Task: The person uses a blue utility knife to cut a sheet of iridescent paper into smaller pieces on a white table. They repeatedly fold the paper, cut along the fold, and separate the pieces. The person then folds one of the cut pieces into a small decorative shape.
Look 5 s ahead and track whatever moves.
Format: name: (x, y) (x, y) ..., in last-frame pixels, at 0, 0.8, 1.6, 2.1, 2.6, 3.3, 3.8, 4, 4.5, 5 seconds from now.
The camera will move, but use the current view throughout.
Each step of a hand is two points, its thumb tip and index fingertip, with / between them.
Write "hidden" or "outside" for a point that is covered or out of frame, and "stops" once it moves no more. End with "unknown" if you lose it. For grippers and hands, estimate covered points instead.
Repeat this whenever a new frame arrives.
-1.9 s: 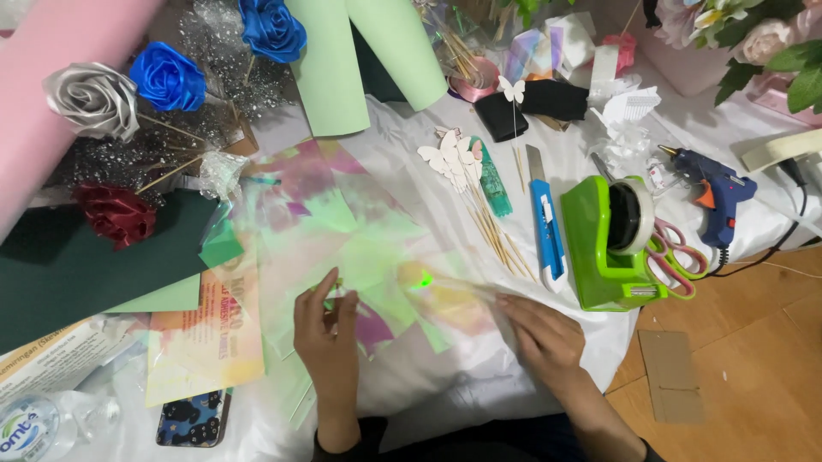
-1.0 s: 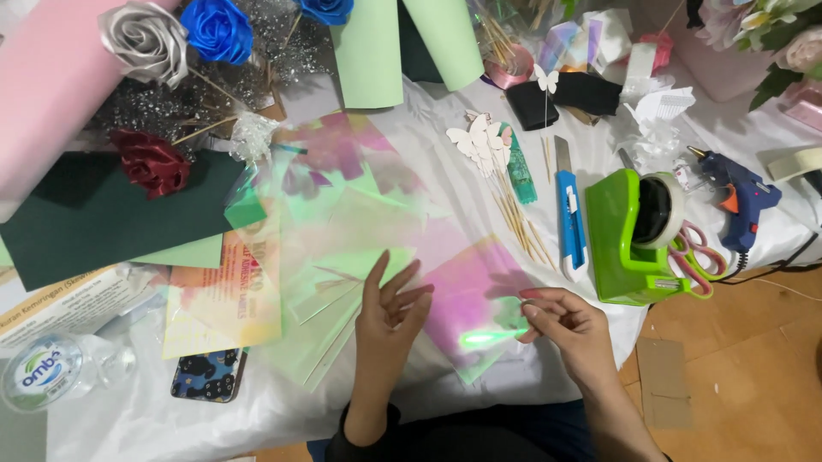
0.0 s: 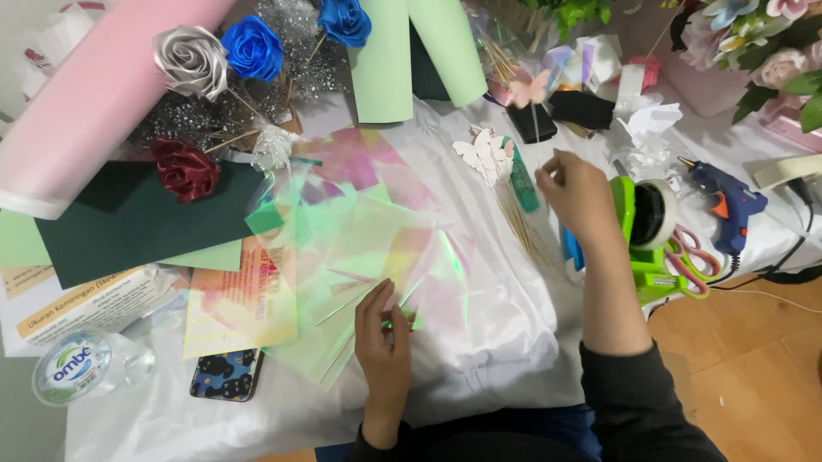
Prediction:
small iridescent film sheet: (430, 280) (454, 298) (480, 298) (477, 308) (499, 316) (507, 307) (494, 296) (500, 297) (494, 311) (494, 302)
pink paper butterfly on a stick: (529, 90) (477, 230) stops
left hand: (393, 311)/(392, 286) (419, 329)/(414, 302) (469, 335)/(418, 292) (465, 310)/(466, 296) (485, 323)/(488, 311) (505, 329)/(495, 327) (480, 316)/(474, 307) (485, 317)/(480, 308) (494, 327)/(490, 319) (483, 319)/(480, 313)
right hand: (542, 175)/(547, 181) (512, 342)/(548, 266) (530, 321)/(549, 296) (512, 345)/(510, 293) (514, 327)/(515, 340) (508, 322)/(502, 327) (551, 297)/(536, 309) (526, 335)/(511, 303) (502, 321)/(511, 322) (504, 322)/(505, 319)

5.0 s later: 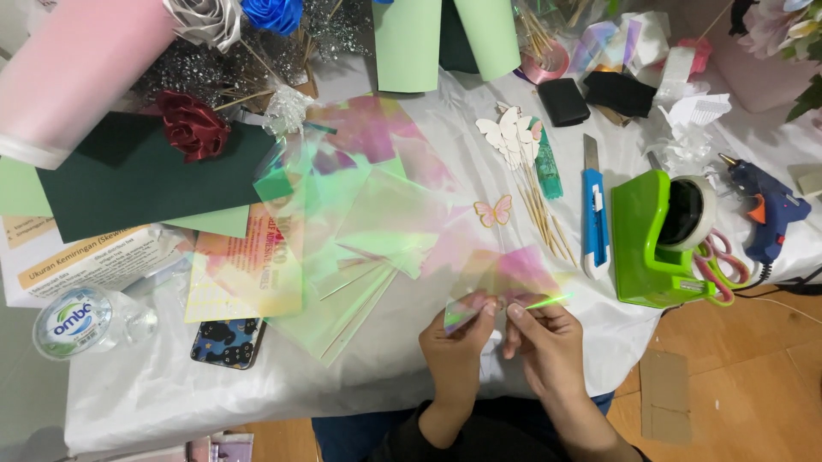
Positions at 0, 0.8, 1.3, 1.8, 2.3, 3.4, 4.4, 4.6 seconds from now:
small iridescent film sheet: (505, 289) (510, 301) (506, 287) (510, 306) (516, 309) (523, 302) (516, 297) (519, 296)
left hand: (491, 306)/(489, 299) (503, 319)/(505, 310) (491, 307)/(490, 301) (497, 317)/(501, 306) (504, 322)/(503, 310) (500, 322)/(479, 316) (499, 315)/(506, 310) (495, 315)/(502, 310)
right hand: (513, 310)/(514, 308) (517, 318)/(516, 323) (513, 307)/(512, 310) (509, 319)/(513, 317) (517, 318)/(517, 321) (537, 313)/(539, 306) (535, 310)/(542, 301) (531, 314)/(561, 254)

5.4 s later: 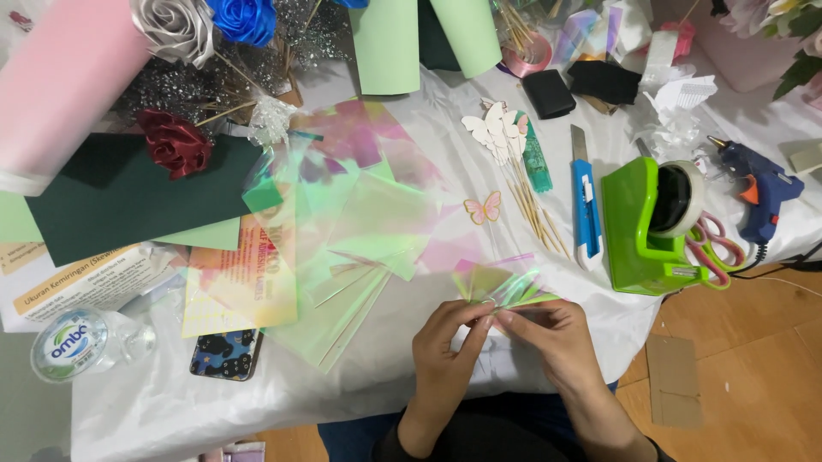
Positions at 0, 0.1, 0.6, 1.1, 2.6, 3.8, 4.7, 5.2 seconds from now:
small iridescent film sheet: (501, 289) (505, 287) (516, 295) (505, 304) (486, 299) (481, 297) (481, 321) (484, 320)
left hand: (489, 318)/(495, 308) (489, 319)/(493, 310) (484, 313)/(487, 308) (454, 304)/(472, 303) (480, 312)/(478, 303) (469, 314)/(471, 307) (478, 305)/(472, 297) (479, 306)/(479, 303)
right hand: (500, 318)/(501, 312) (502, 317)/(503, 304) (500, 314)/(505, 306) (511, 313)/(554, 276) (495, 309)/(492, 312) (493, 310)/(487, 307) (492, 311)/(494, 311) (490, 305)/(495, 313)

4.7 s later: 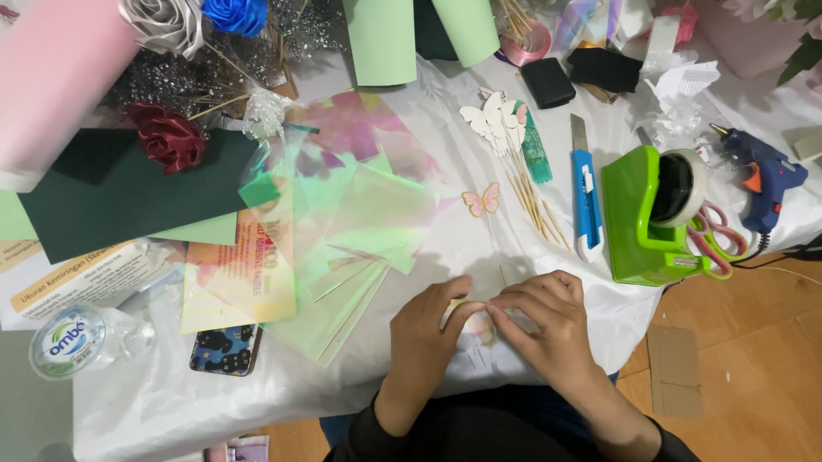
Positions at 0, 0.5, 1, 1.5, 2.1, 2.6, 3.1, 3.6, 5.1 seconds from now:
small iridescent film sheet: (478, 316) (481, 315) (484, 315) (485, 311) (492, 308) (494, 322) (495, 328) (486, 323) (508, 316)
left hand: (475, 300)/(469, 292) (476, 301)/(476, 298) (484, 311)/(484, 299) (482, 308)/(484, 300) (484, 311)/(488, 303) (488, 312)/(492, 307) (480, 313)/(472, 305) (495, 319)/(488, 306) (497, 318)/(502, 325)
right hand: (489, 306)/(492, 306) (488, 300)/(492, 307) (490, 310)/(486, 303) (496, 310)/(485, 296) (496, 307)/(491, 301) (494, 306)/(499, 303) (502, 315)/(499, 294) (506, 306)/(503, 311) (517, 314)/(518, 314)

